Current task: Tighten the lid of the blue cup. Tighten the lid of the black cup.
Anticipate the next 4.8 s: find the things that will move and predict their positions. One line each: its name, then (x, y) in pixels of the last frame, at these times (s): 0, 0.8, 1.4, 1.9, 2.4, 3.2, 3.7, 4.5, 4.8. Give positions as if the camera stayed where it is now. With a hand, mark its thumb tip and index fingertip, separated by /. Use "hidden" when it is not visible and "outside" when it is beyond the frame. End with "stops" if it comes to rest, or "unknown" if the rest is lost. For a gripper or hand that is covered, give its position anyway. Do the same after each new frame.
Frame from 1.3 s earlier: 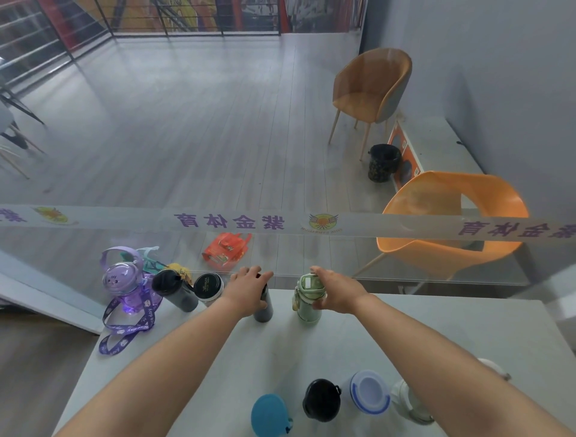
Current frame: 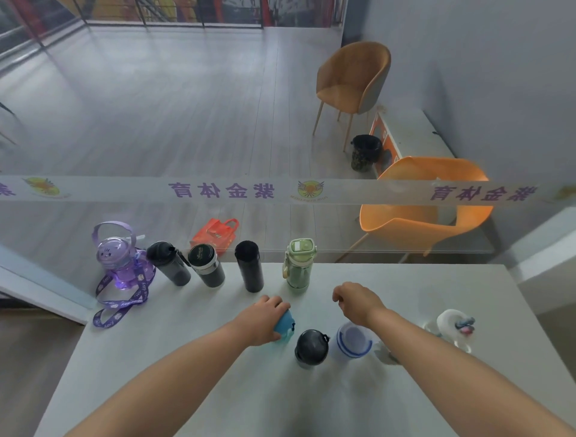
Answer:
blue cup: (284, 325) (353, 271) (348, 269) stops
black cup with flip lid: (311, 349) (311, 349) (311, 349) (311, 349) (324, 332) (399, 280) (396, 267) (391, 272) (399, 264)
white cup with blue-rimmed lid: (353, 341) (353, 341) (353, 341) (353, 341) (352, 320) (425, 278) (422, 267) (427, 272) (436, 268)
left hand: (281, 336)/(288, 305) (351, 277)/(354, 256) (360, 288)/(356, 276) (333, 372)/(334, 326) (328, 353)/(330, 316) (409, 287)/(407, 260) (409, 273)/(407, 246) (408, 277)/(407, 247) (432, 279)/(426, 258)
right hand: (346, 300)/(336, 301) (373, 267)/(368, 265) (383, 284)/(379, 292) (353, 356)/(338, 316) (354, 334)/(350, 308) (435, 282)/(426, 258) (436, 271)/(425, 250) (442, 275)/(434, 251) (449, 273)/(445, 253)

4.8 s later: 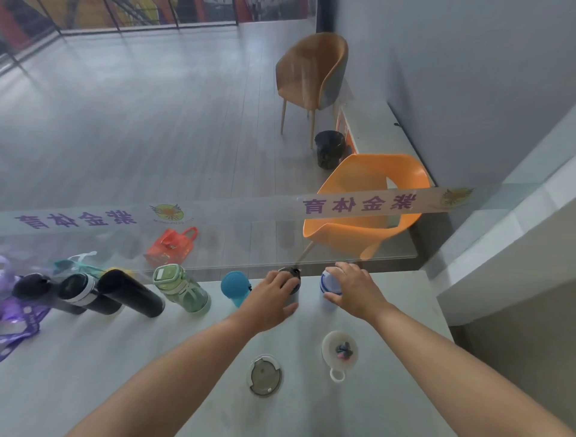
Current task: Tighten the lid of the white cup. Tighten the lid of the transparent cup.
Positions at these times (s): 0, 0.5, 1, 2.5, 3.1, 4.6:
transparent cup with gray lid: (265, 376) (265, 376) (285, 371) (387, 288) (379, 288) (387, 286)
white cup with lid ornament: (340, 351) (340, 351) (335, 356) (428, 288) (437, 283) (429, 285)
left hand: (299, 303)/(299, 279) (270, 413)/(285, 360) (276, 394)/(290, 356) (391, 301)/(396, 272) (341, 300)/(345, 267) (393, 297)/(395, 269)
right hand: (324, 294)/(327, 270) (316, 370)/(321, 332) (338, 368)/(335, 343) (426, 297)/(418, 275) (387, 302)/(372, 268) (427, 291)/(420, 273)

